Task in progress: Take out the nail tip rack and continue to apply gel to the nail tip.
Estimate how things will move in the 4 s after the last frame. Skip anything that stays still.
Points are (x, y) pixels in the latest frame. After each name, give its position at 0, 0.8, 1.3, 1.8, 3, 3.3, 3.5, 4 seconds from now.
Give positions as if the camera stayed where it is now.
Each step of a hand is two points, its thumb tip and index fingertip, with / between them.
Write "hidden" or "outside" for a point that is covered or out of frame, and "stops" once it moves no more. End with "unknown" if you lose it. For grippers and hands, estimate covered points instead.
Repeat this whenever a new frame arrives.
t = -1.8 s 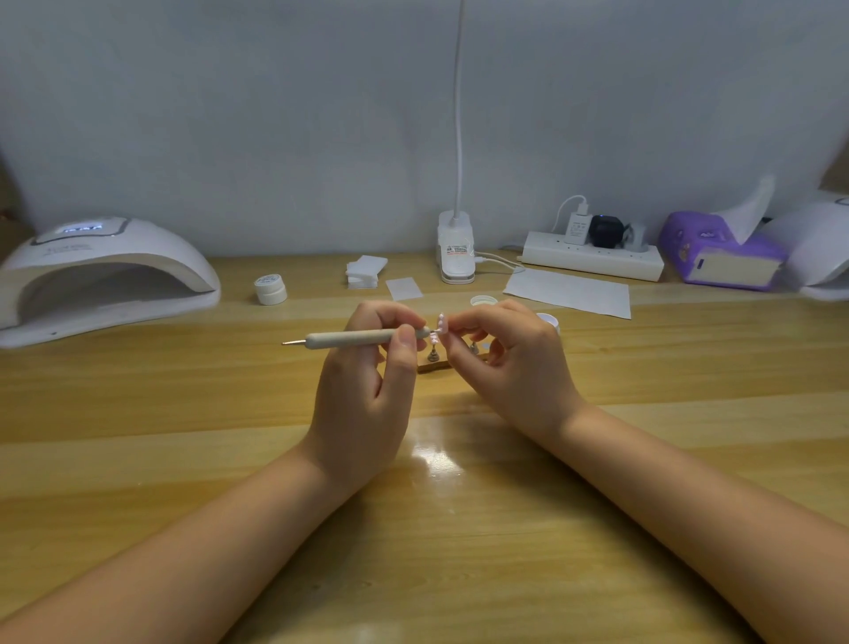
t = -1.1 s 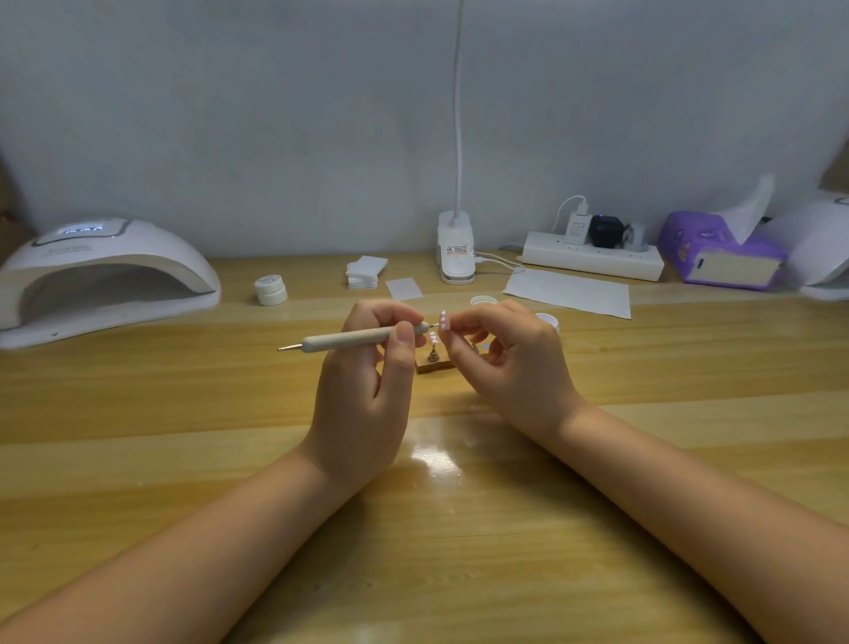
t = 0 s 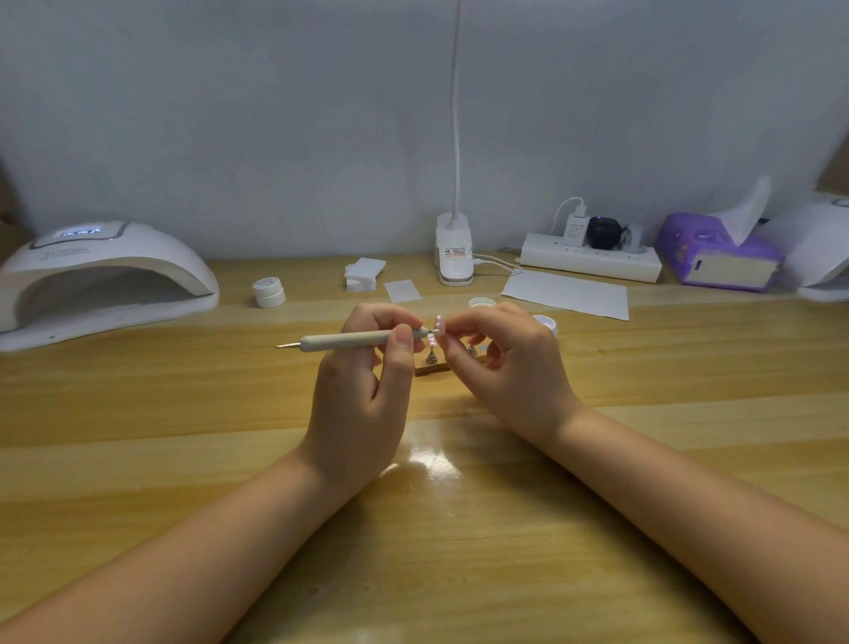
white dotting pen: (357, 339) (353, 341) (357, 340) (357, 340) (360, 342) (360, 341) (360, 342) (359, 315)
pink nail tip on metal stand: (439, 327) (469, 305) (486, 300) (507, 306) (482, 340) stops
open white gel jar: (545, 325) (545, 325) (545, 325) (545, 325) (545, 325) (545, 325) (545, 325) (530, 301)
right hand: (441, 333)/(435, 323) (464, 316)/(461, 313) (482, 304)/(481, 309) (498, 311)/(500, 316) (476, 345)/(487, 354) (527, 313)/(550, 261) (538, 343)/(573, 282) (518, 322)/(533, 253)

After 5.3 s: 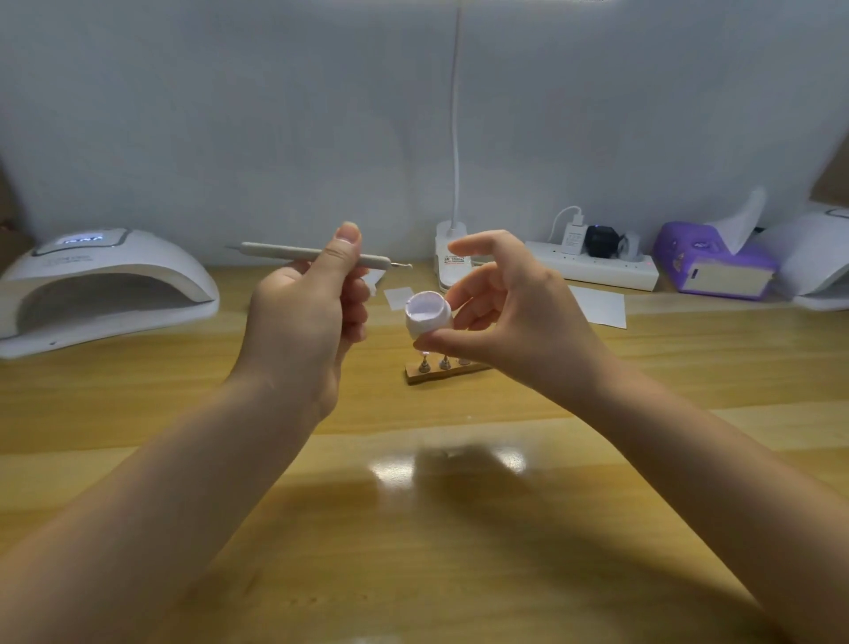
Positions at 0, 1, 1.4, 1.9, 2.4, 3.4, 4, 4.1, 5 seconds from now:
white dotting pen: (318, 255) (320, 280) (321, 284) (327, 294) (324, 274) (347, 307) stops
pink nail tip on metal stand: (498, 345) (498, 345) (496, 345) (496, 344) (470, 302) (434, 310) stops
open white gel jar: (428, 316) (538, 333) hidden hidden hidden hidden hidden hidden hidden
left hand: (348, 224)/(358, 266) (355, 260)/(362, 272) (354, 267)/(362, 280) (363, 276)/(370, 291) (369, 262)/(395, 263) (397, 291)/(414, 292) stops
right hand: (415, 343)/(449, 246) (526, 339)/(550, 290) (491, 345)/(502, 341) (489, 341)/(489, 337) (469, 305)/(467, 307) (436, 314)/(434, 306) stops

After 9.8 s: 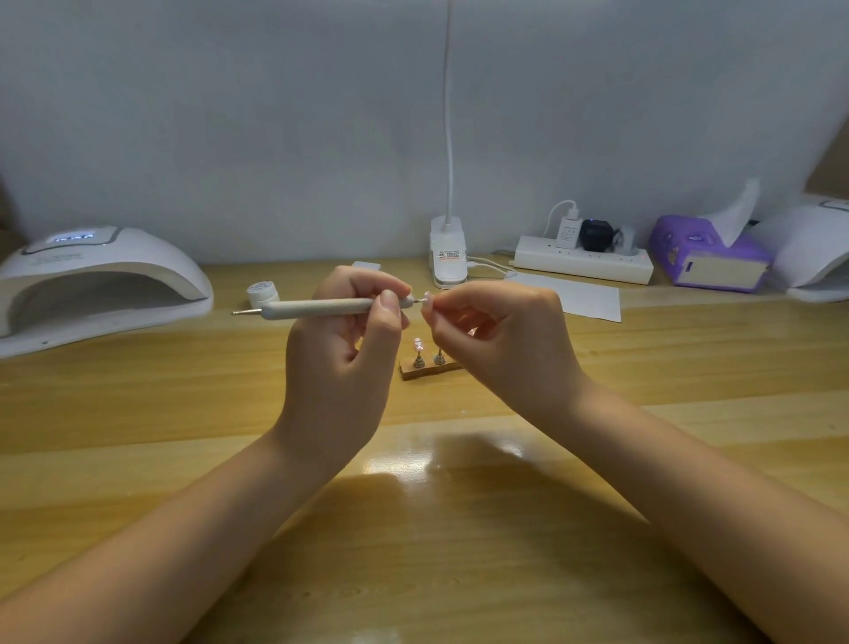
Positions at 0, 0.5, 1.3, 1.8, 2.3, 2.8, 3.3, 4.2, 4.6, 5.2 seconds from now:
white dotting pen: (332, 307) (327, 308) (333, 309) (333, 308) (333, 308) (331, 309) (336, 309) (337, 311) (328, 317) (340, 332)
pink nail tip on metal stand: (427, 303) (429, 302) (429, 301) (428, 303) (429, 301) (430, 301) (428, 302) (430, 302) (494, 272) (491, 338)
left hand: (387, 291)/(407, 293) (387, 289)/(407, 291) (390, 291)/(411, 294) (391, 293)/(410, 298) (388, 293)/(409, 296) (388, 291)/(408, 295) (390, 294)/(411, 297) (394, 294)/(411, 299) (382, 301)/(401, 304) (391, 322)/(402, 325)
right hand: (431, 305)/(425, 303) (431, 306)/(426, 302) (430, 307)/(425, 298) (430, 308)/(425, 300) (429, 306)/(427, 306) (430, 307)/(427, 302) (431, 308)/(426, 302) (430, 308)/(428, 302) (489, 281)/(488, 275) (483, 335)/(488, 335)

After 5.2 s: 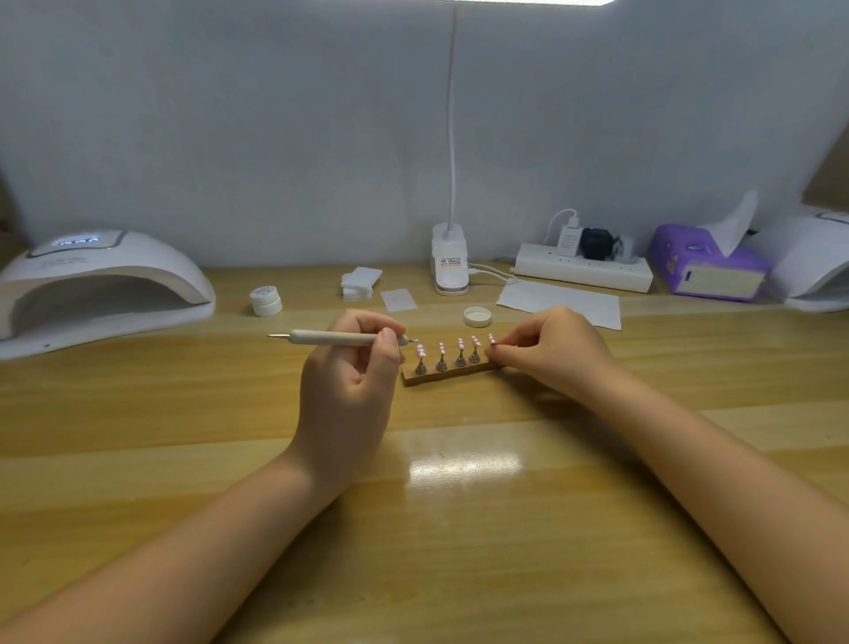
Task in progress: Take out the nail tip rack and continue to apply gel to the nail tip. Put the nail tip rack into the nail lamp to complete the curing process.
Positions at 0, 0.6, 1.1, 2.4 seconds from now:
white dotting pen: (345, 339) (342, 338) (332, 302) (612, 324)
wooden nail tip rack: (456, 370) (456, 370) (489, 312) outside
pink nail tip on metal stand: (475, 351) (475, 351) (509, 303) hidden
pink nail tip on metal stand: (492, 345) (495, 348) (530, 302) hidden
left hand: (395, 329)/(406, 332) (388, 328)/(402, 332) (381, 290)/(404, 292) (645, 321)/(669, 322)
right hand: (484, 342)/(489, 341) (474, 361)/(486, 339) (511, 323)/(532, 325) outside

